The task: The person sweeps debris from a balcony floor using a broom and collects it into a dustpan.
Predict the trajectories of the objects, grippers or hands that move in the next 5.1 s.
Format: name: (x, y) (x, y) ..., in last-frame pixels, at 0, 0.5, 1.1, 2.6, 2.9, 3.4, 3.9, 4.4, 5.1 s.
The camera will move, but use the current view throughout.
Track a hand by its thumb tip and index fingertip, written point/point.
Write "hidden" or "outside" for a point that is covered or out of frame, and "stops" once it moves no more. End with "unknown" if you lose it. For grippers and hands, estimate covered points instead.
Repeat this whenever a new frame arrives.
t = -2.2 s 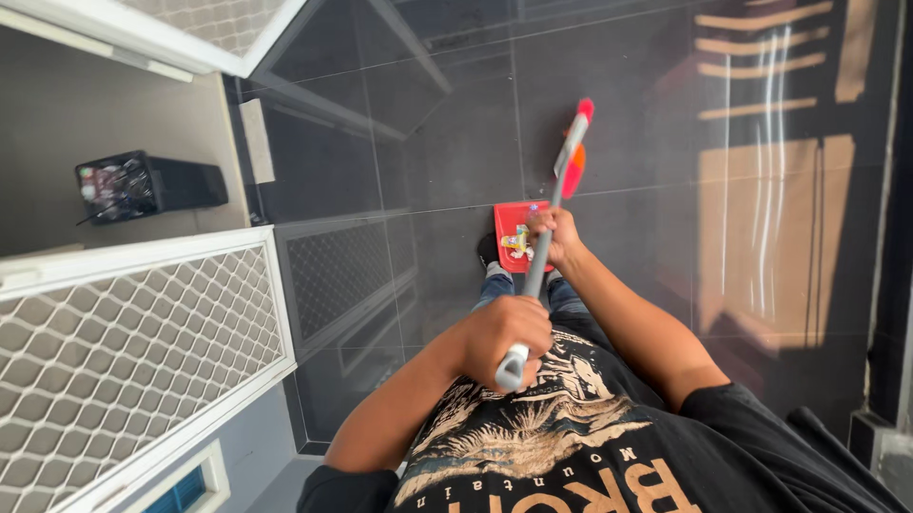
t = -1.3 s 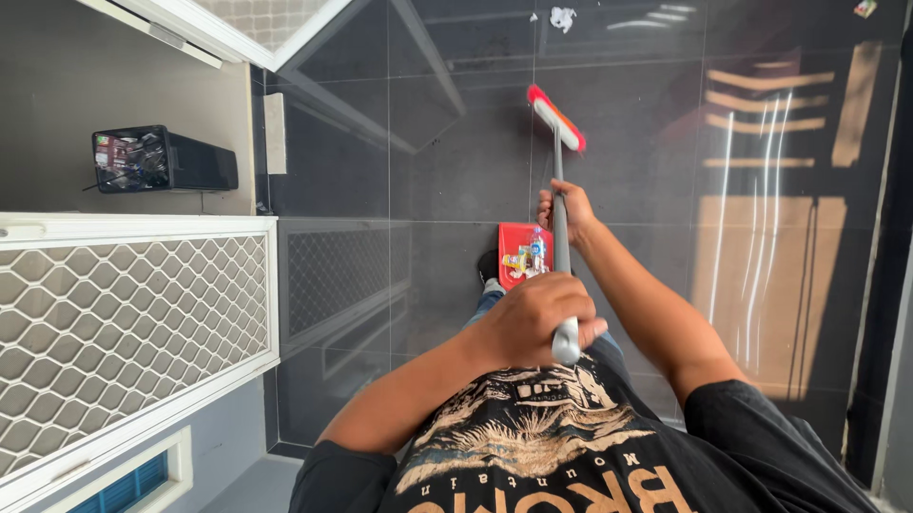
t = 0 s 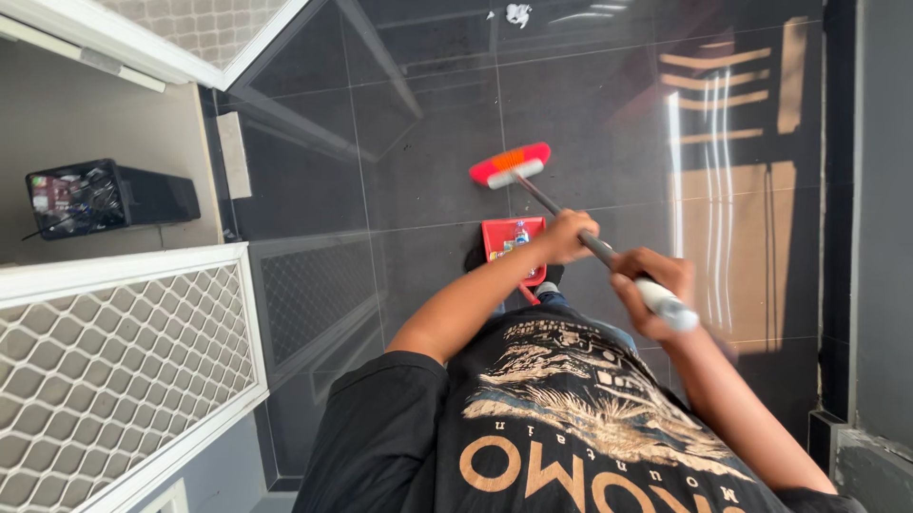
red broom with grey handle: (568, 222) (619, 235) (586, 259) (320, 238) (308, 241) (194, 211) (64, 203) outside outside
red dustpan with litter: (514, 249) (514, 249) (514, 249) (507, 248) (496, 249) (483, 243) (384, 231) (362, 246) (356, 260)
left hand: (599, 248)/(588, 240) (624, 251)/(611, 240) (604, 249)/(585, 258) (348, 212)/(343, 228) (329, 216)/(328, 230) (229, 175)/(241, 197) (105, 171)/(119, 191) (2, 169)/(13, 191) outside
right hand: (618, 274)/(622, 280) (702, 248)/(699, 268) (652, 287)/(664, 304) (497, 303)/(508, 274) (487, 301)/(494, 277) (476, 302)/(486, 296) (369, 283)/(381, 278) (332, 297)/(343, 294) (322, 309)/(334, 303)

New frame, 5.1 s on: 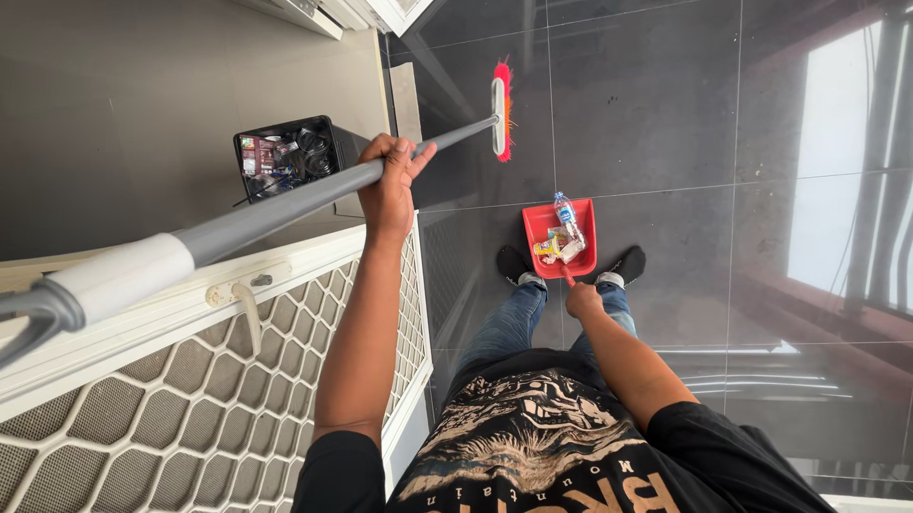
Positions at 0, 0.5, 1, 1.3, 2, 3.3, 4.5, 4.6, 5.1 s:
red broom with grey handle: (364, 174) (503, 187) (691, 200) (724, 183) (753, 195) (666, 202) (679, 159) (675, 151) (740, 96)
left hand: (403, 139)/(405, 166) (552, 167)/(549, 177) (691, 200)/(675, 186) (687, 189)/(689, 185) (837, 272)/(817, 271) (656, 307)/(632, 312) (702, 269)/(685, 264) (722, 273)/(709, 265) (729, 205)/(731, 199)
right hand: (571, 295)/(577, 288) (576, 254)/(613, 184) (666, 227)/(697, 230) (673, 229)/(694, 190) (681, 175)/(682, 179) (643, 177)/(644, 180) (633, 144)/(640, 148) (625, 146)/(630, 151) (702, 87)/(700, 99)

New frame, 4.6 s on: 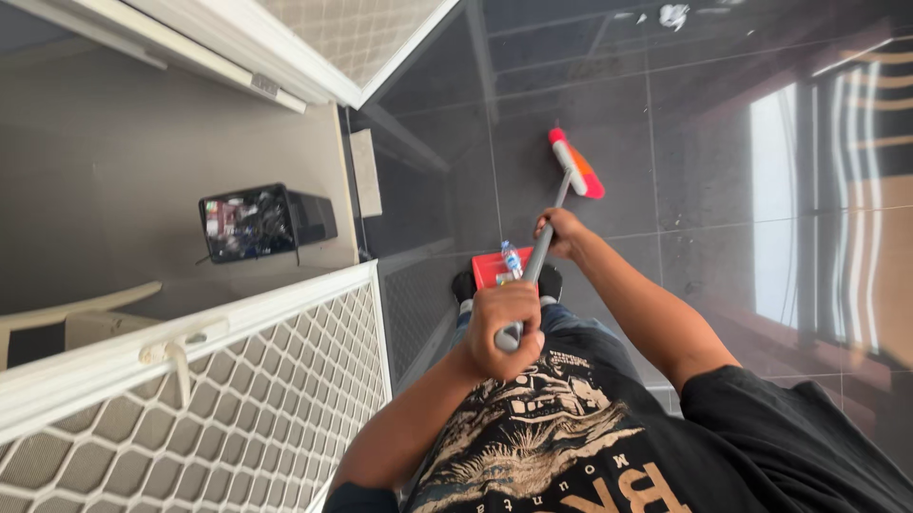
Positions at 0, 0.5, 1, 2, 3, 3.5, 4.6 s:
red broom with grey handle: (551, 225) (606, 180) (538, 208) (513, 212) (517, 239) (574, 259) (560, 263)
left hand: (531, 338)/(518, 332) (562, 277)/(559, 273) (517, 311)/(508, 303) (505, 314)/(495, 309) (491, 385)/(479, 378) (506, 312)/(502, 320) (503, 350)/(493, 342)
right hand: (540, 213)/(543, 218) (600, 164)/(600, 174) (526, 205)/(526, 210) (505, 212)/(504, 217) (505, 238)/(506, 244) (574, 241)/(572, 244) (538, 247)/(546, 249)

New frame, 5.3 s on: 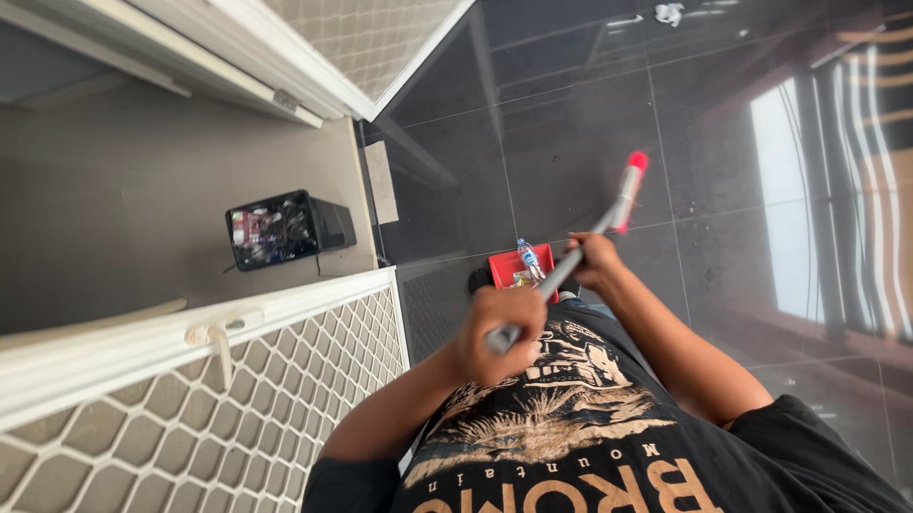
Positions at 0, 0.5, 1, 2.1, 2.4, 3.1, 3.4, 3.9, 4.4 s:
red broom with grey handle: (585, 247) (577, 230) (542, 243) (511, 193) (535, 192) (507, 216) (509, 231) (493, 238) (490, 241)
left hand: (528, 348)/(517, 343) (577, 369)/(581, 290) (531, 240)/(533, 237) (531, 205)/(527, 194) (566, 196)/(559, 193) (528, 219)/(525, 214) (524, 234)/(521, 228) (515, 237)/(510, 230) (505, 239)/(505, 234)
right hand: (570, 232)/(577, 240) (566, 223)/(579, 230) (577, 242)/(546, 231) (586, 237)/(584, 232) (633, 250)/(630, 243) (604, 249)/(598, 243) (609, 261)/(604, 258) (574, 259)/(567, 251) (588, 274)/(583, 269)

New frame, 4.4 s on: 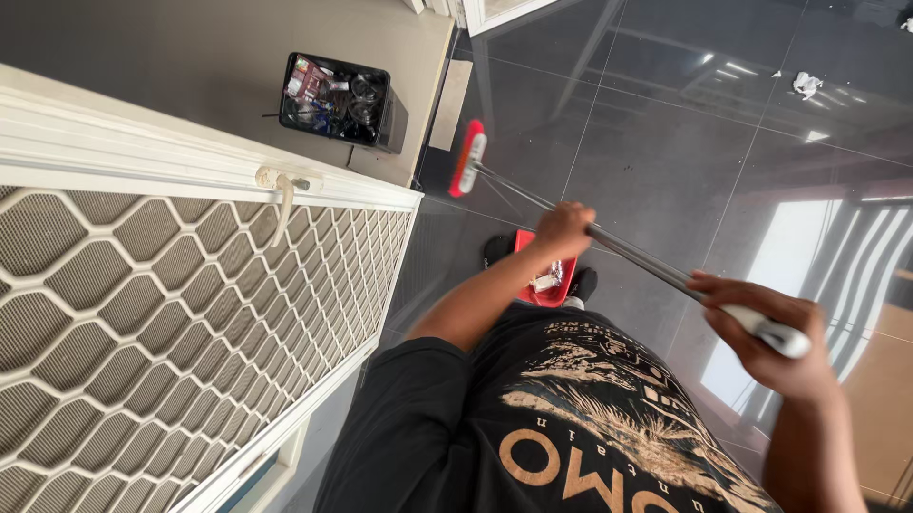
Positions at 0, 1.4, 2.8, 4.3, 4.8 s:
red broom with grey handle: (588, 229) (583, 237) (652, 246) (777, 274) (729, 256)
left hand: (584, 232)/(586, 227) (582, 246)/(583, 235) (638, 254)/(643, 249) (731, 268)/(723, 261) (678, 262)/(680, 253)
right hand: (709, 314)/(706, 306) (694, 304)/(688, 292) (768, 333)/(763, 347) (880, 401)/(880, 401) (828, 362)/(825, 351)

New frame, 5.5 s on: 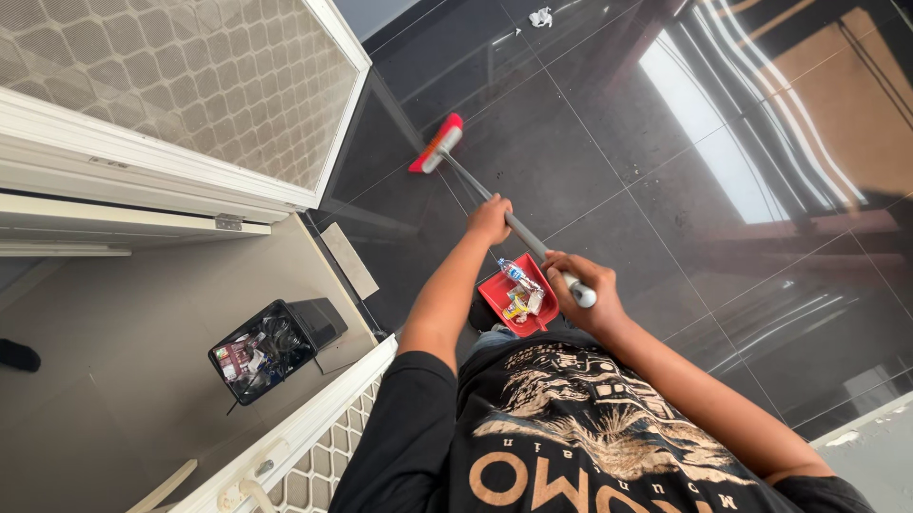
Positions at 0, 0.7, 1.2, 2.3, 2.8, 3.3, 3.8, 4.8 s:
red broom with grey handle: (502, 214) (554, 222) (545, 248) (413, 319) (505, 276) (542, 250) (520, 242) (485, 295)
left hand: (513, 227)/(509, 215) (551, 231)/(554, 224) (567, 259)/(547, 251) (446, 303)/(441, 307) (530, 268)/(526, 263) (568, 249)/(562, 241) (531, 267)/(520, 265) (464, 399)/(449, 406)
right hand: (554, 270)/(552, 265) (620, 312)/(625, 296) (575, 327)/(576, 315) (464, 335)/(475, 337) (569, 317)/(583, 329) (578, 331)/(584, 320) (545, 252)/(525, 260) (487, 282)/(488, 281)

